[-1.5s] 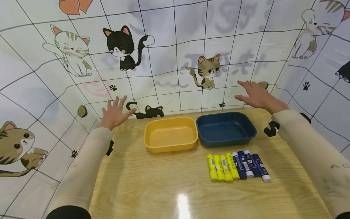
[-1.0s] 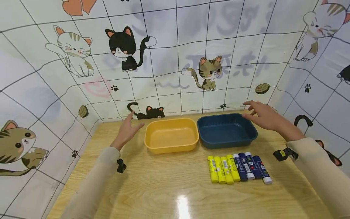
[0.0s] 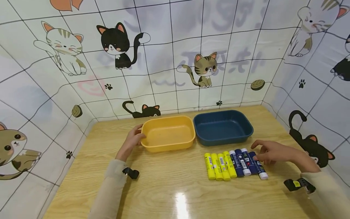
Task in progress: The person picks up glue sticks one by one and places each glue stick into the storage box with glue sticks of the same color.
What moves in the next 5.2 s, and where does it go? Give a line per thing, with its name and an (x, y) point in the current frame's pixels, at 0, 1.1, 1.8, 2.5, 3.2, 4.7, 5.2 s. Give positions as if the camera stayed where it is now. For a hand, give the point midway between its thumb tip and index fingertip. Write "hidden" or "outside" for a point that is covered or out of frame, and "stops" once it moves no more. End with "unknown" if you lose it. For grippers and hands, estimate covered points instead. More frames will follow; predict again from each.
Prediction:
dark blue glue stick with white base: (259, 165) (264, 150) (250, 124) (239, 123) (238, 128) stops
right hand: (255, 155) (259, 143) (246, 119) (235, 117) (235, 121) (240, 124) (245, 148)

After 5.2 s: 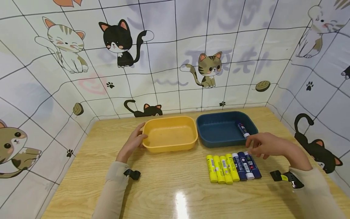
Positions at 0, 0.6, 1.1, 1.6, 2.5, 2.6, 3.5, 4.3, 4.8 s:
dark blue glue stick with white base: (253, 165) (253, 165) (258, 165) (258, 164) (262, 156) (262, 156) (249, 132) (239, 125) (237, 128)
right hand: (249, 151) (250, 157) (254, 157) (254, 158) (256, 152) (256, 151) (244, 127) (235, 120) (234, 123)

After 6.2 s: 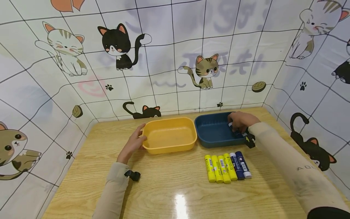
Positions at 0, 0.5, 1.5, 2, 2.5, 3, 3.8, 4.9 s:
dark blue glue stick with white base: (243, 165) (243, 165) (243, 165) (243, 165) (247, 164) (248, 164) (249, 162) (249, 153)
right hand: (233, 125) (234, 122) (241, 152) (240, 157) (244, 156) (243, 158) (244, 158) (242, 149)

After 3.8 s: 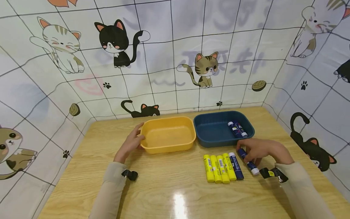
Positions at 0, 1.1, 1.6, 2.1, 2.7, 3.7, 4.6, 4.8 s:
dark blue glue stick with white base: (248, 162) (248, 153) (246, 148) (240, 134) (232, 122) (229, 126) stops
right hand: (243, 157) (241, 149) (239, 143) (234, 129) (228, 117) (226, 121) stops

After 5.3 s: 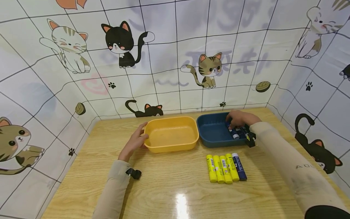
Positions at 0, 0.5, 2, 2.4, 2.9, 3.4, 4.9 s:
right hand: (230, 124) (231, 120) (237, 158) (236, 161) (239, 161) (240, 160) (239, 157)

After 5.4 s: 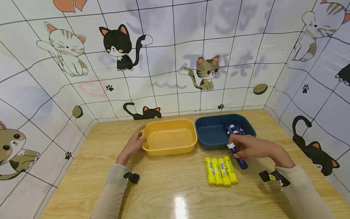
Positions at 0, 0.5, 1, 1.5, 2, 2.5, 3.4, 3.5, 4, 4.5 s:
dark blue glue stick with white base: (237, 156) (235, 152) (233, 148) (233, 142) (233, 137) (232, 131) (229, 123) (229, 123) (227, 123) (225, 123)
right hand: (234, 152) (231, 147) (230, 143) (231, 136) (231, 131) (230, 125) (226, 118) (226, 118) (225, 119) (223, 119)

